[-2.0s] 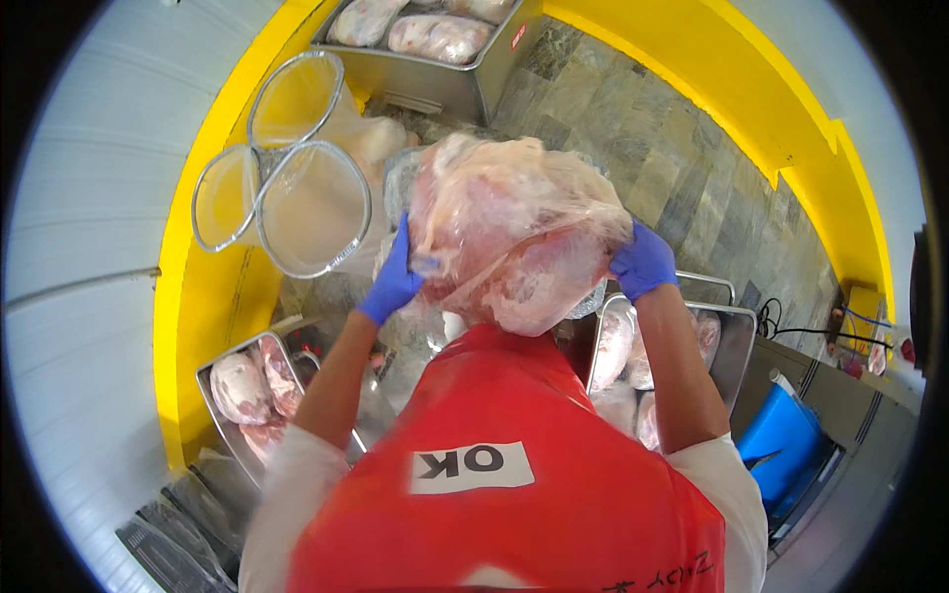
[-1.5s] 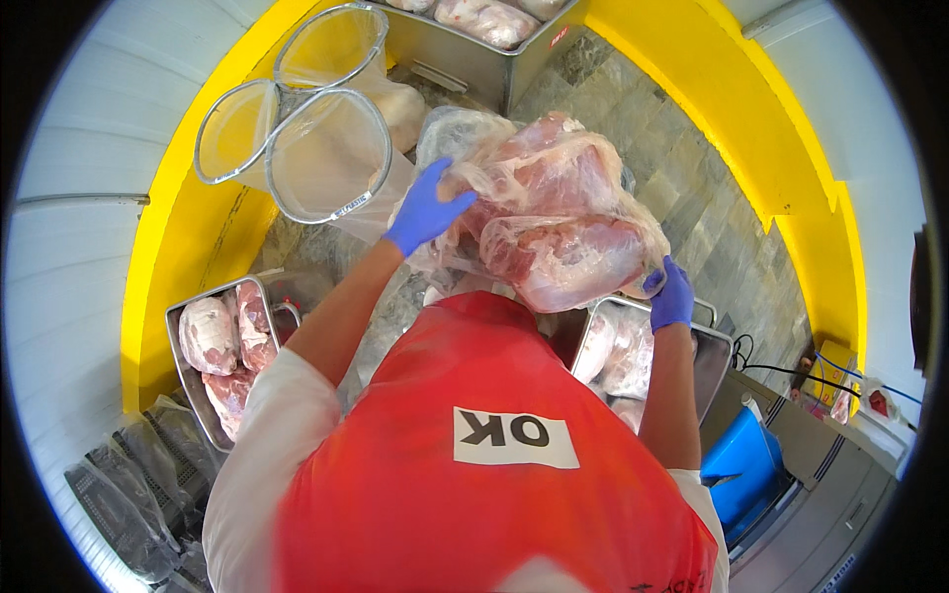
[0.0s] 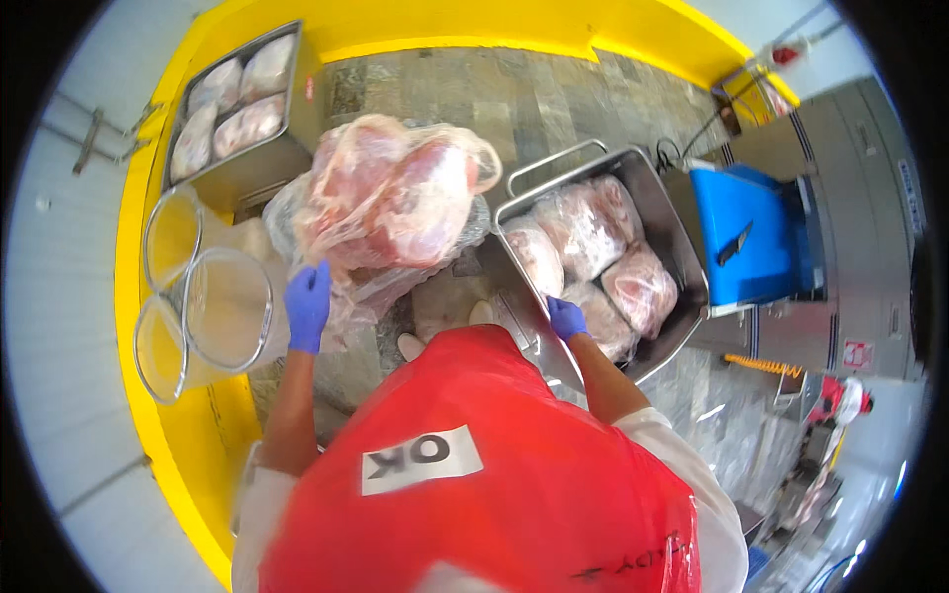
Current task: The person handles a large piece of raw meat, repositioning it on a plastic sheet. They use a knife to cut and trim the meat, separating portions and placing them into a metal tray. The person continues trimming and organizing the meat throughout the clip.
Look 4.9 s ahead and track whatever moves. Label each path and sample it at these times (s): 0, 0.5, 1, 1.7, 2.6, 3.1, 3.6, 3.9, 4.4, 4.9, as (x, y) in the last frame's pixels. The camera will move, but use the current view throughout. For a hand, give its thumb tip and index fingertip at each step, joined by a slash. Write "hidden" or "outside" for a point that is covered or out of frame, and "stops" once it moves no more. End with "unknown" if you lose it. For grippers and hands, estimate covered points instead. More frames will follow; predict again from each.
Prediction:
left hand: (327, 267)/(323, 286) (431, 307)/(423, 305) (508, 214)/(521, 247) (493, 263)/(482, 260) (361, 333)/(346, 330) (353, 345)/(341, 341) (364, 334)/(353, 331) (370, 334)/(359, 331) (377, 329)/(368, 326) (350, 332)/(341, 328)
right hand: (545, 299)/(548, 299) (546, 349)/(545, 349) (558, 309)/(549, 307) (539, 286)/(531, 286) (513, 293)/(514, 270) (574, 228)/(588, 216) (574, 245)/(588, 235) (599, 271)/(614, 263) (601, 295)/(627, 291) (563, 328)/(584, 327)

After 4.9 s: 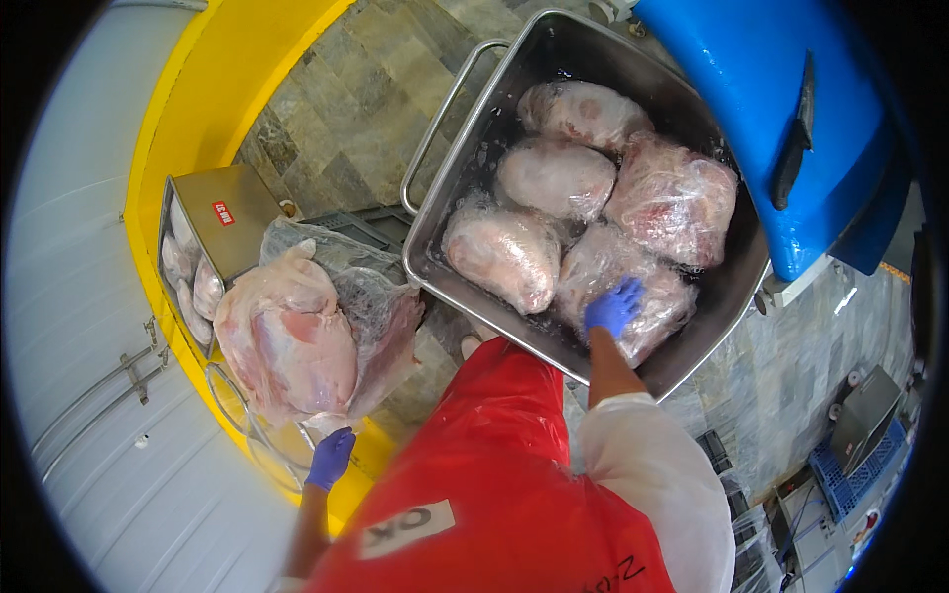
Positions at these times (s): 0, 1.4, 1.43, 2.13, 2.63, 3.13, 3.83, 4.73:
large piece of raw meat: (288, 335) (298, 313) stops
black-handled knife: (796, 133) (464, 317) (421, 341) (263, 471) (237, 466) (326, 386) (285, 456) (250, 478)
left hand: (352, 437)/(349, 429) (275, 356)/(244, 350) (273, 355)/(244, 348) (259, 346)/(255, 334) (256, 353)/(259, 339) stops
right hand: (597, 289)/(625, 274) (548, 330)/(556, 293) (516, 354)/(522, 312) (302, 472)/(282, 449) (254, 461)/(249, 437) (398, 369)/(355, 362) (345, 455)/(306, 433) (272, 477)/(261, 452)

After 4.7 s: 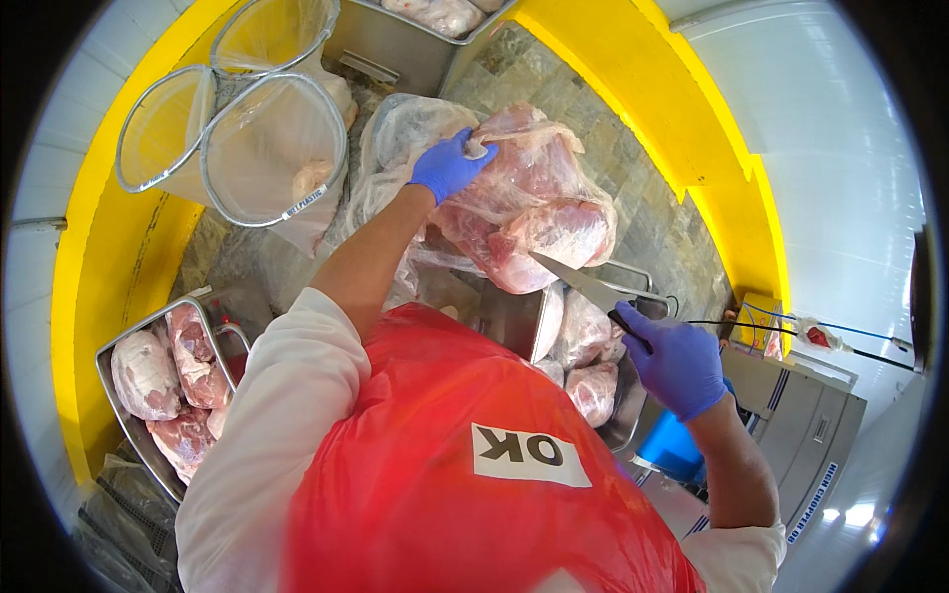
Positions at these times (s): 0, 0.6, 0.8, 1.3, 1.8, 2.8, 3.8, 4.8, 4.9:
black-handled knife: (599, 296) (573, 296) (562, 295) (545, 292) (553, 300) (619, 255) (612, 293) (574, 278) (567, 278)
left hand: (496, 151)/(469, 131) (494, 155)/(468, 133) (489, 150)/(466, 130) (482, 182)/(466, 142) (485, 226)/(492, 206) (492, 151)/(469, 124) (480, 142)/(460, 119) stops
right hand: (632, 339)/(624, 310) (595, 339)/(590, 305) (576, 334)/(578, 310) (545, 326)/(553, 302) (555, 345)/(566, 317) (654, 289)/(641, 264) (624, 348)/(629, 315) (579, 328)/(587, 301) (564, 324)/(574, 298)

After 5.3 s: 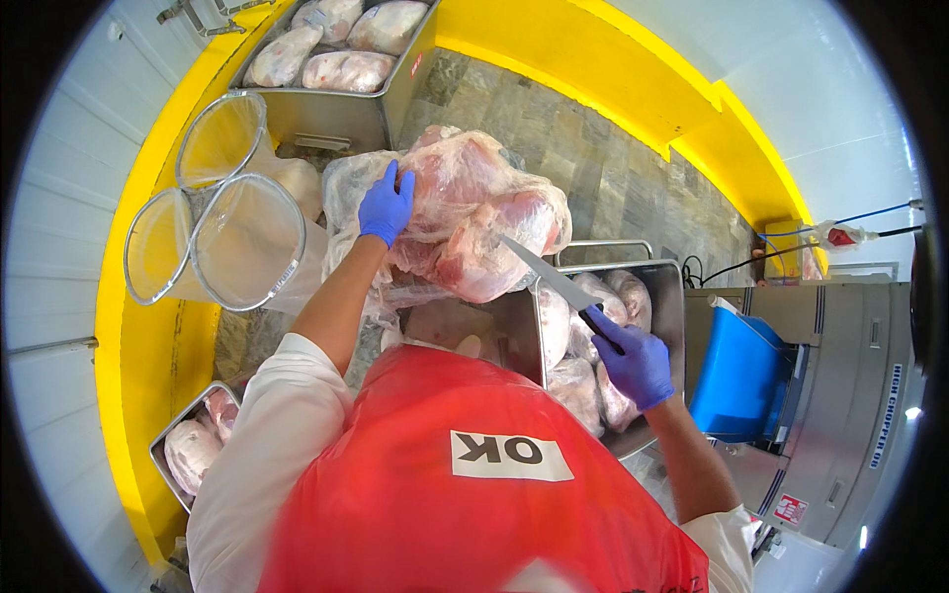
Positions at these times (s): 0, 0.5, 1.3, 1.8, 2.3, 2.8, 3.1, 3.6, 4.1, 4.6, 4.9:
large piece of raw meat: (474, 212) (475, 213) (472, 209) (474, 208) (475, 210) (462, 212) (458, 218) (447, 212) (459, 213) (461, 213) (463, 207)
black-handled knife: (566, 289) (554, 252) (555, 306) (554, 244) (542, 284) (530, 289) (539, 281) (560, 261) (549, 283) (546, 284) (534, 265)
left hand: (410, 175)/(393, 162) (418, 181)/(400, 166) (402, 175)/(387, 163) (410, 177)/(396, 165) (409, 181)/(397, 170) (440, 190)/(428, 174) (492, 250)/(486, 234) (491, 303)/(503, 268) (448, 254)/(444, 248) (457, 270)/(450, 262) (425, 180)/(392, 163)
right hand: (597, 341)/(592, 308) (593, 283)/(576, 261) (584, 360)/(579, 328) (599, 270)/(582, 253) (572, 332)/(563, 302) (537, 338)/(540, 312) (606, 346)/(611, 319) (606, 323)/(597, 288) (598, 336)/(586, 299) (590, 337)/(575, 301) (575, 312)/(561, 279)

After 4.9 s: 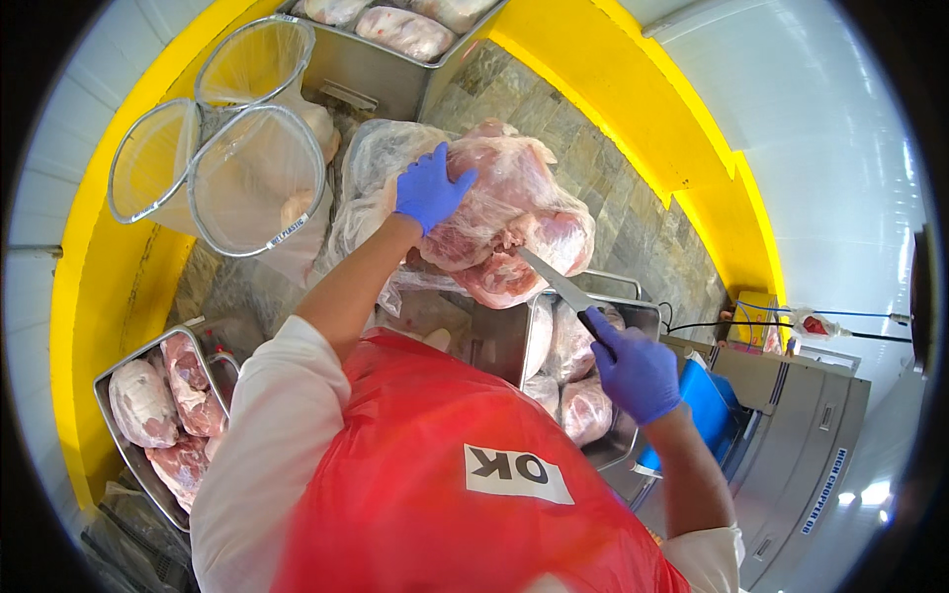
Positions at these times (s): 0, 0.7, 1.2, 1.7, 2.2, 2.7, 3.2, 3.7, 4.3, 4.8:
black-handled knife: (571, 294) (562, 309) (573, 318) (614, 268) (580, 292) (574, 311) (599, 275) (561, 300) (582, 323) (599, 277)
right hand: (599, 348)/(592, 314) (577, 359)/(579, 330) (590, 379)/(597, 349) (646, 305)/(636, 283) (596, 340)/(597, 309) (589, 370)/(595, 340) (632, 318)/(620, 290) (575, 347)/(575, 319) (604, 387)/(607, 354) (638, 324)/(621, 294)

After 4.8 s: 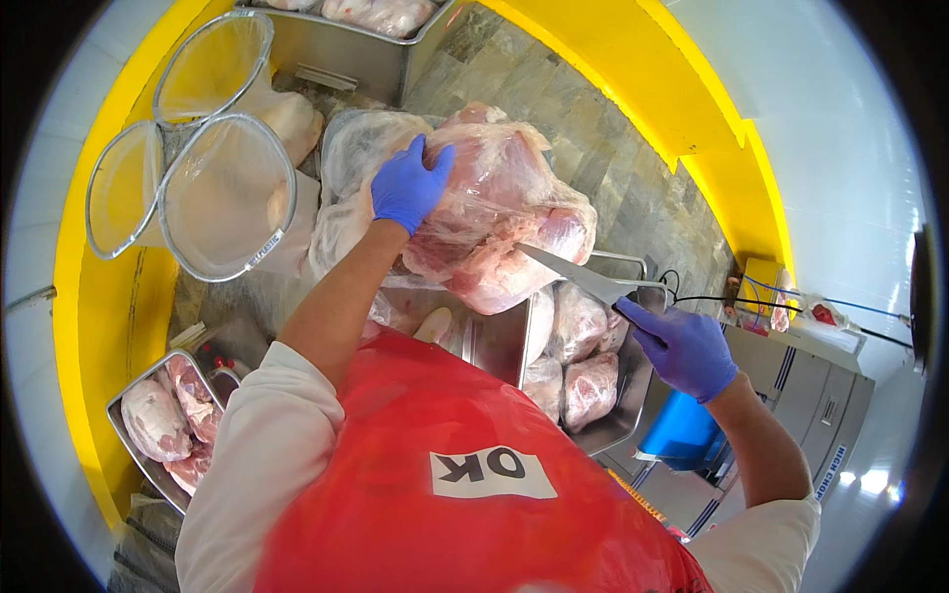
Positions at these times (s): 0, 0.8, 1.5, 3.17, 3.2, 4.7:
black-handled knife: (596, 285) (514, 281) (585, 281) (573, 305) (572, 302) (556, 309)
right hand: (638, 337)/(621, 305) (519, 346)/(527, 314) (622, 338)/(610, 299) (604, 369)/(590, 326) (605, 367)/(591, 324) (571, 371)/(570, 333)

